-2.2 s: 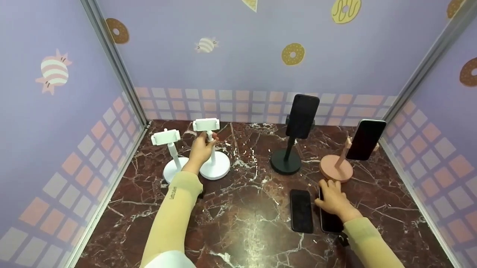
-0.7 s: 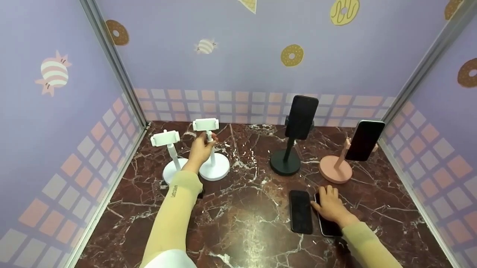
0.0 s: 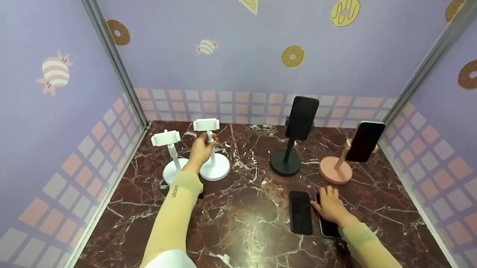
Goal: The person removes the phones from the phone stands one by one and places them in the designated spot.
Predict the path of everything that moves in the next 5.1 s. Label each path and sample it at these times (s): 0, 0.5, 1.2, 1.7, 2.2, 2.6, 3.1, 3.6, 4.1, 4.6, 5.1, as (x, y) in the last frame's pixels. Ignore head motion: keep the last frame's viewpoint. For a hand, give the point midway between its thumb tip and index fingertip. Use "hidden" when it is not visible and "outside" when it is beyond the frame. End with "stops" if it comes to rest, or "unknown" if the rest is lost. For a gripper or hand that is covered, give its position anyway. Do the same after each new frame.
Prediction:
black phone stand: (288, 154) (288, 154) (288, 154) (288, 154) (288, 154) (288, 154) (279, 161) (269, 172) (264, 185) (263, 190) (264, 190)
phone in a dark case: (302, 118) (302, 118) (302, 118) (302, 118) (302, 118) (302, 121) (292, 124) (281, 135) (276, 150) (274, 158) (275, 159)
left hand: (213, 136) (213, 136) (218, 147) (269, 126) (286, 117) (286, 120) (278, 124) (266, 135) (259, 150) (256, 159) (258, 159)
right hand: (312, 194) (312, 193) (310, 169) (312, 128) (306, 118) (305, 121) (296, 125) (285, 135) (279, 150) (277, 159) (279, 160)

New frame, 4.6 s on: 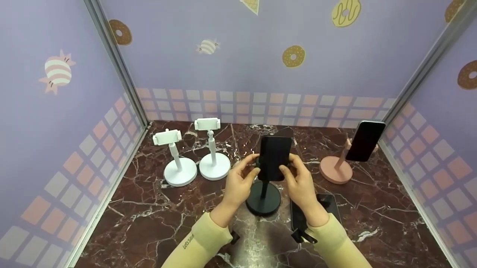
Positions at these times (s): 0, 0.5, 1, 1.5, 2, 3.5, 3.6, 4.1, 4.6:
phone in a dark case: (274, 158) (276, 158) (277, 158) (268, 152) (266, 150) (269, 159) stops
right hand: (278, 158) (280, 159) (284, 142) (258, 136) (262, 135) (266, 137) stops

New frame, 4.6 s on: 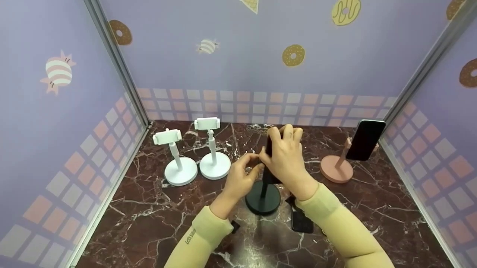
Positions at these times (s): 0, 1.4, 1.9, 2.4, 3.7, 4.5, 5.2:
phone in a dark case: (270, 156) (270, 156) (270, 156) (269, 156) (272, 155) (273, 154) (295, 151)
left hand: (261, 159) (260, 159) (260, 159) (259, 159) (259, 162) (268, 171) (269, 169)
right hand: (265, 138) (264, 140) (263, 142) (261, 143) (263, 140) (265, 138) (291, 131)

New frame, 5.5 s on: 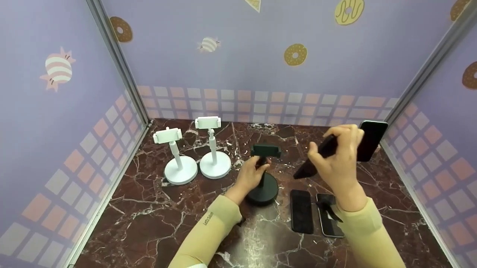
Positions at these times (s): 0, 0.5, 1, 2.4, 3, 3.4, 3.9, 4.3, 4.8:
black phone stand: (264, 177) (255, 155) (251, 150) stops
phone in a dark case: (319, 155) (339, 190) (364, 221) (357, 220) stops
left hand: (267, 160) (259, 139) (253, 133) (251, 133) (251, 134) (251, 133) (251, 134) (251, 133) (249, 137)
right hand: (317, 137) (336, 170) (354, 195) (343, 195) stops

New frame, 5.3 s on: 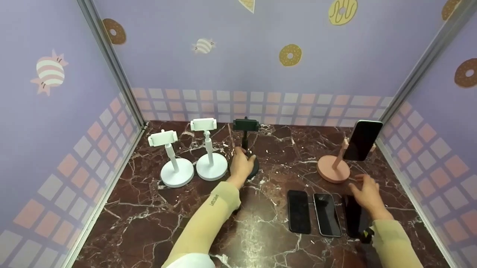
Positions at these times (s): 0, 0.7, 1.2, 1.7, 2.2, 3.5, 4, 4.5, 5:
pink phone stand: (336, 162) (336, 162) (336, 167) (334, 167) (316, 167) (264, 193) (264, 196) stops
phone with a pale green edge: (363, 141) (363, 141) (354, 142) (341, 143) (332, 138) (273, 161) (270, 169) (272, 173) (272, 175)
left hand: (247, 150) (315, 143) (327, 141) (326, 141) (318, 135) (260, 160) (258, 169) (259, 172) (259, 173)
right hand: (350, 178) (372, 135) (362, 138) (350, 137) (341, 133) (280, 156) (277, 162) (278, 165) (283, 163)

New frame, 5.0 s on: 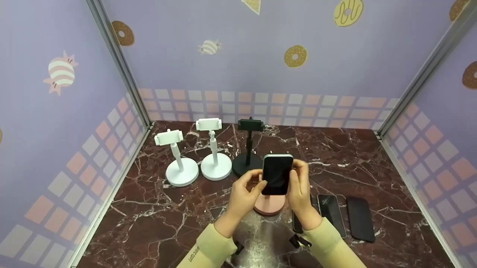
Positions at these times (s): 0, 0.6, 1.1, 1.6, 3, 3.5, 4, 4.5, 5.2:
phone with a pale green edge: (277, 175) (267, 169) (267, 170) (266, 171) (269, 178) (270, 179) stops
right hand: (287, 162) (257, 152) (260, 155) (263, 155) (266, 157) stops

